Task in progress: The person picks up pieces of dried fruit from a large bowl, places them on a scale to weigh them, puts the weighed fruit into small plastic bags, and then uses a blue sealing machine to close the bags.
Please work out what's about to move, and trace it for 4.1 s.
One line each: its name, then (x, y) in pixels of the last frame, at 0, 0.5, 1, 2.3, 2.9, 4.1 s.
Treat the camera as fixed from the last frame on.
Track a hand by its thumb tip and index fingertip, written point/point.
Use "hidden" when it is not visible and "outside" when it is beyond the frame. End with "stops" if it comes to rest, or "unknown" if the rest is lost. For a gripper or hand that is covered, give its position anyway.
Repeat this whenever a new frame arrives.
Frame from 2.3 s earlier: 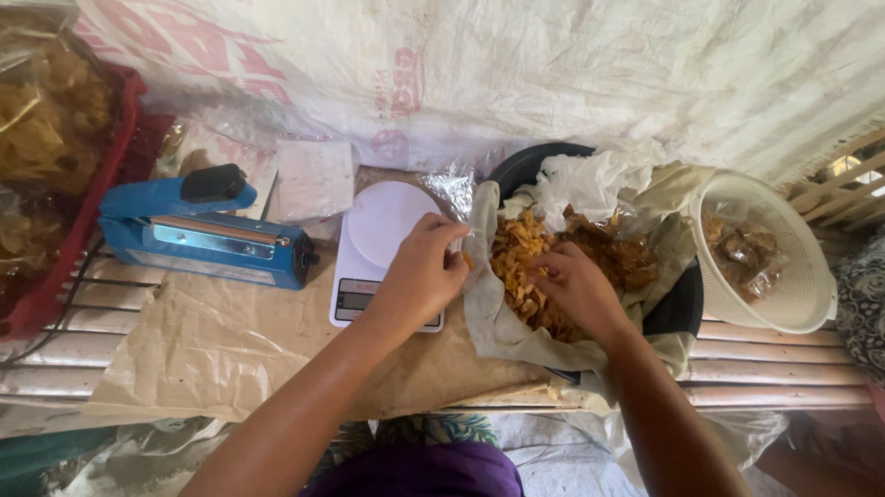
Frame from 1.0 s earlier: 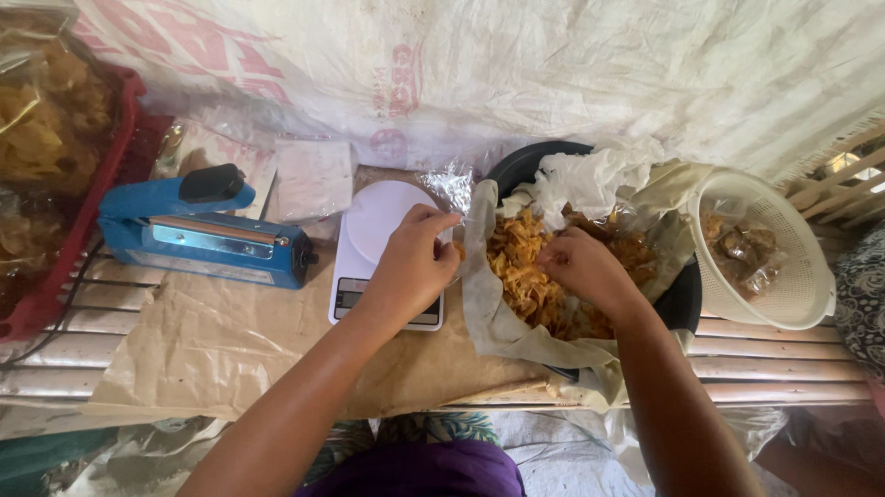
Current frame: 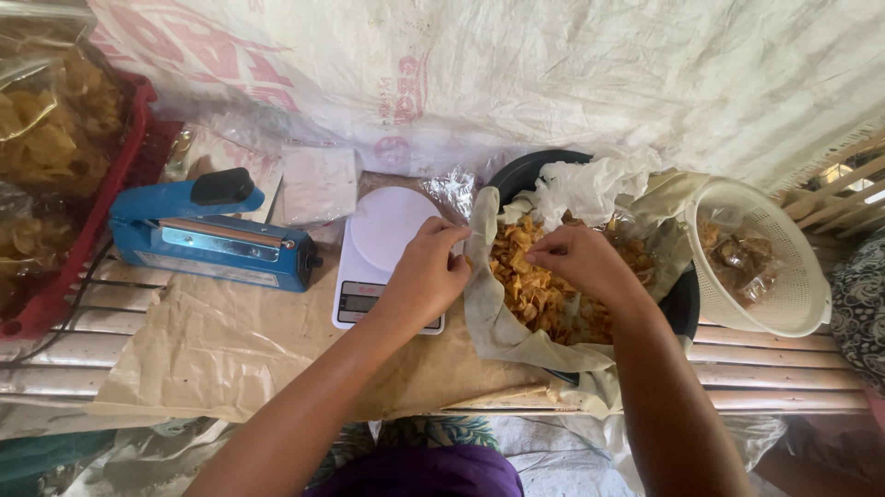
small clear plastic bag of dried fruit chips: (462, 254) (468, 257) (457, 240) (454, 235) (457, 250) (459, 249)
left hand: (463, 259)/(468, 232) (466, 262)/(474, 234) (445, 240)/(456, 223) (441, 238)/(450, 208) (446, 251)/(456, 221) (447, 255)/(456, 221)
right hand: (526, 258)/(531, 254) (510, 240)/(510, 233) (474, 221)/(479, 225) (545, 246)/(539, 236) (522, 257)/(530, 256) (548, 279)/(552, 275)

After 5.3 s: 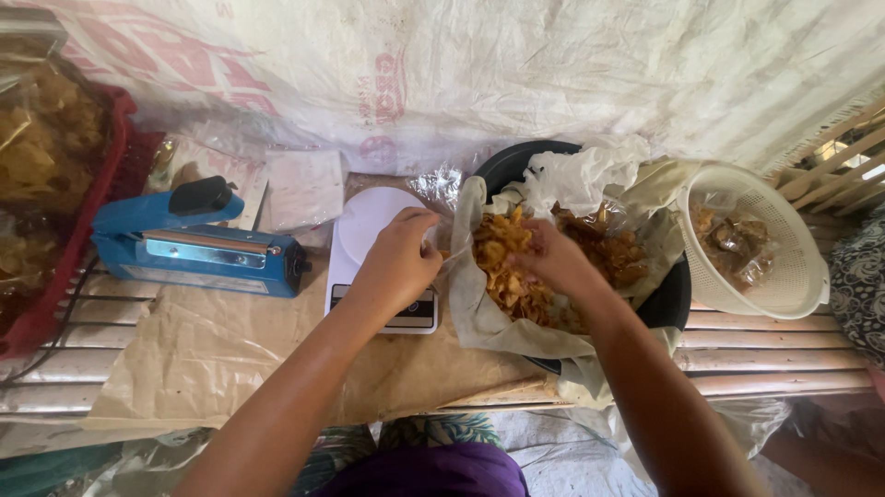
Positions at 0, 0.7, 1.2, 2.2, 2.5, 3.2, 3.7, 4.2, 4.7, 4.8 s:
left hand: (427, 250)/(434, 218) (424, 252)/(431, 218) (419, 252)/(425, 220) (425, 257)/(433, 225) (429, 259)/(433, 226) (434, 264)/(440, 231) (433, 268)/(440, 233) (429, 257)/(435, 225) (446, 266)/(448, 233) (448, 263)/(450, 234)
right hand: (513, 260)/(526, 228) (532, 284)/(532, 273) (533, 277)/(534, 272) (529, 252)/(527, 240) (495, 254)/(496, 234) (497, 232)/(501, 229) (444, 244)/(446, 238) (488, 251)/(501, 244) (500, 238)/(511, 233) (484, 238)/(493, 232)

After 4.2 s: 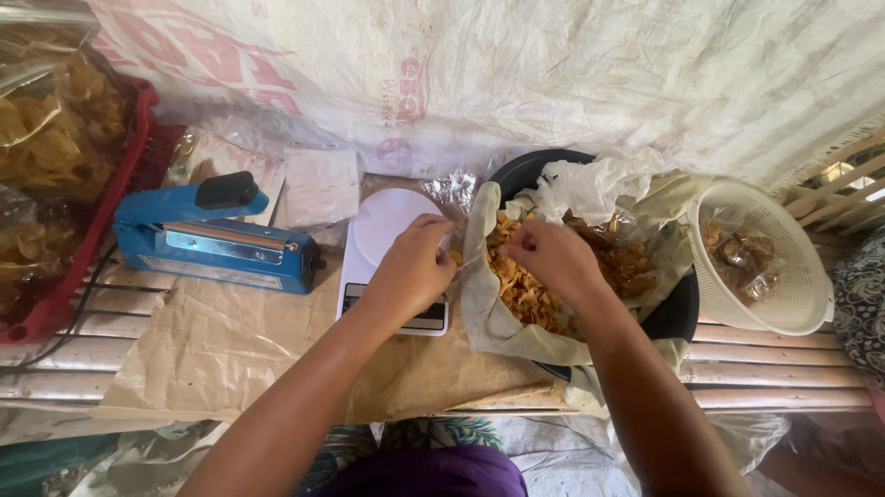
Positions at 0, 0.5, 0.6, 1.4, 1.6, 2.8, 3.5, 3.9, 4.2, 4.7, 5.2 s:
small clear plastic bag of dried fruit chips: (454, 253) (459, 258) (462, 258) (452, 251) (452, 252) (447, 258) (453, 261) (451, 257) (452, 260) (438, 265) (416, 231)
left hand: (445, 256)/(452, 224) (462, 266)/(464, 233) (464, 263)/(466, 234) (444, 255)/(449, 222) (449, 254)/(449, 221) (439, 257)/(444, 223) (450, 266)/(455, 234) (444, 263)/(450, 231) (446, 266)/(452, 231) (427, 254)/(431, 219) (388, 218)/(384, 201)
right hand: (502, 253)/(515, 246) (516, 240)/(527, 236) (501, 239)/(509, 234) (519, 317)/(548, 284) (524, 319)/(549, 286) (545, 249)/(538, 237) (516, 240)/(515, 236) (536, 271)/(537, 260) (552, 266)/(545, 252) (460, 273)/(448, 256) (452, 221)/(440, 217)

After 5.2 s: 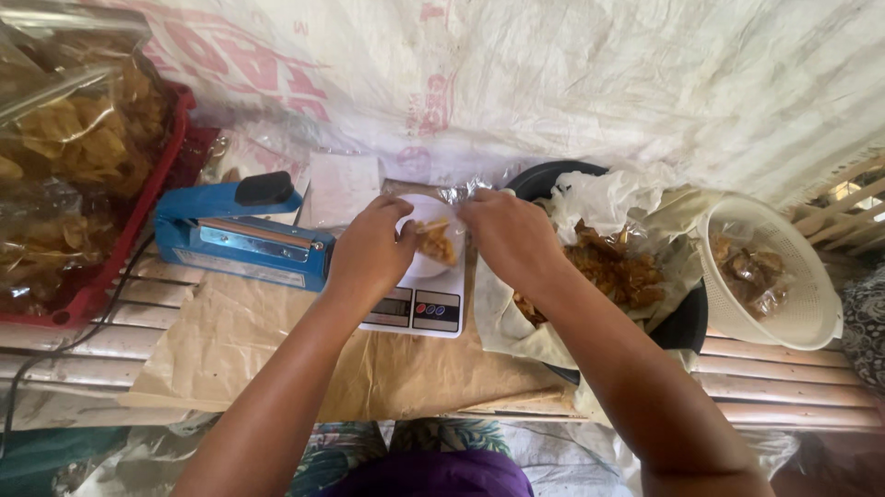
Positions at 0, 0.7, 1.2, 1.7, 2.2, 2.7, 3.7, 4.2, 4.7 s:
small clear plastic bag of dried fruit chips: (437, 239) (419, 229) (417, 233) (412, 231) (409, 226) (408, 226) (416, 235) (410, 231) (421, 238)
left hand: (411, 226)/(408, 210) (403, 272)/(417, 250) (397, 275)/(410, 261) (391, 287)/(397, 253) (396, 287)/(402, 256) (398, 285)/(405, 255) (400, 291)/(412, 260) (400, 288)/(406, 255) (400, 289)/(418, 270)
right hand: (472, 231)/(461, 227) (487, 262)/(484, 256) (582, 252)/(573, 237) (438, 287)/(429, 277) (422, 268)/(426, 255) (423, 252)/(427, 240) (498, 252)/(499, 251) (424, 257)/(429, 253) (546, 243)/(548, 232)

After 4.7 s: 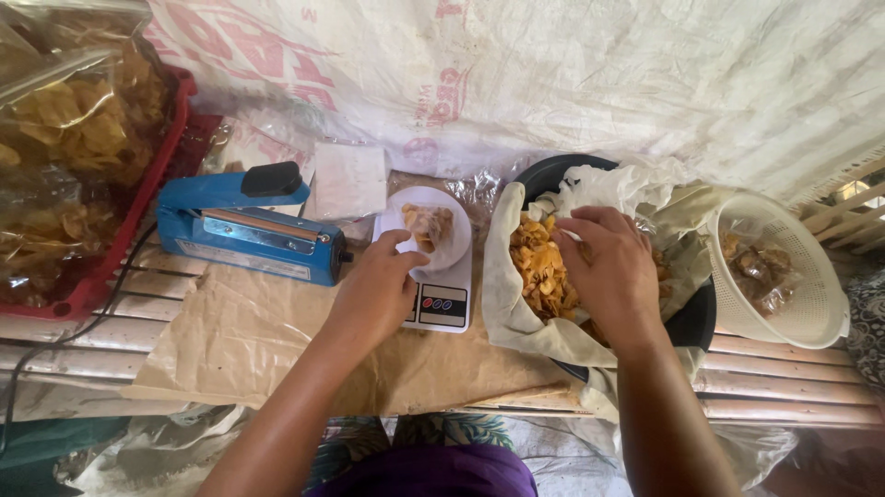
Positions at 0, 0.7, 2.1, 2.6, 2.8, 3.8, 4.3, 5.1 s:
small clear plastic bag of dried fruit chips: (427, 228) (424, 221) (421, 225) (422, 228) (420, 224) (449, 258) (467, 229) (467, 243)
left hand: (405, 280)/(424, 261) (405, 287)/(415, 257) (410, 267)/(428, 241) (405, 277)/(426, 251) (400, 282)/(427, 248) (419, 236)/(410, 226) (464, 183)/(455, 137) (440, 231)/(458, 230)
right hand: (557, 235)/(559, 224) (438, 261)/(440, 253) (568, 238)/(572, 229) (566, 256)/(572, 244) (505, 272)/(492, 252) (475, 239)/(479, 241) (492, 206)/(477, 200) (506, 215)/(498, 195)

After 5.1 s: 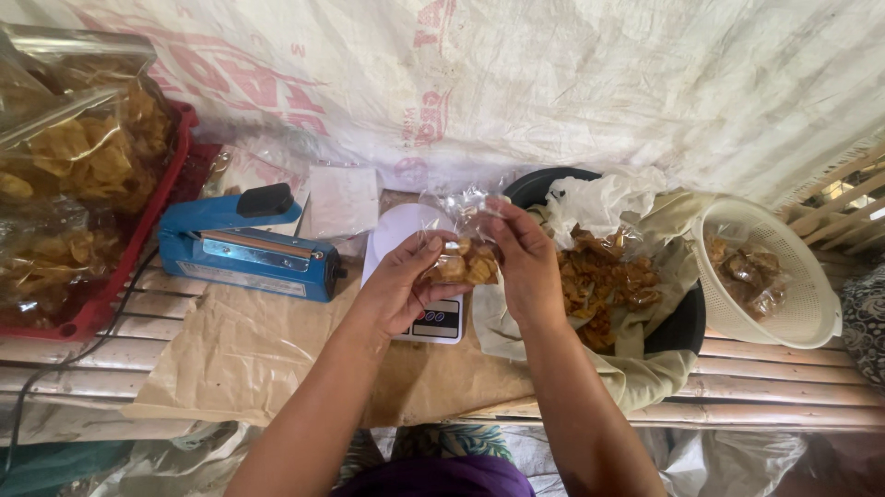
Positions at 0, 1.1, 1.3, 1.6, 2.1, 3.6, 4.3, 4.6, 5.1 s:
small clear plastic bag of dried fruit chips: (460, 251) (399, 230) (400, 232) (405, 241) (416, 237) (428, 253) (433, 255) (439, 243) (463, 281)
left hand: (433, 240)/(452, 240) (375, 232)/(386, 218) (376, 234)/(385, 219) (396, 243)/(394, 232) (420, 234)/(419, 230) (389, 291)/(416, 286) (428, 308)/(436, 272) (433, 238)/(440, 210) (445, 278)/(460, 266)
right hand: (496, 223)/(488, 204) (421, 344)/(437, 306) (428, 346)/(442, 312) (431, 347)/(438, 316) (430, 345)/(438, 311) (430, 382)/(423, 358) (571, 324)/(570, 304) (521, 330)/(519, 308) (509, 294)/(493, 278)

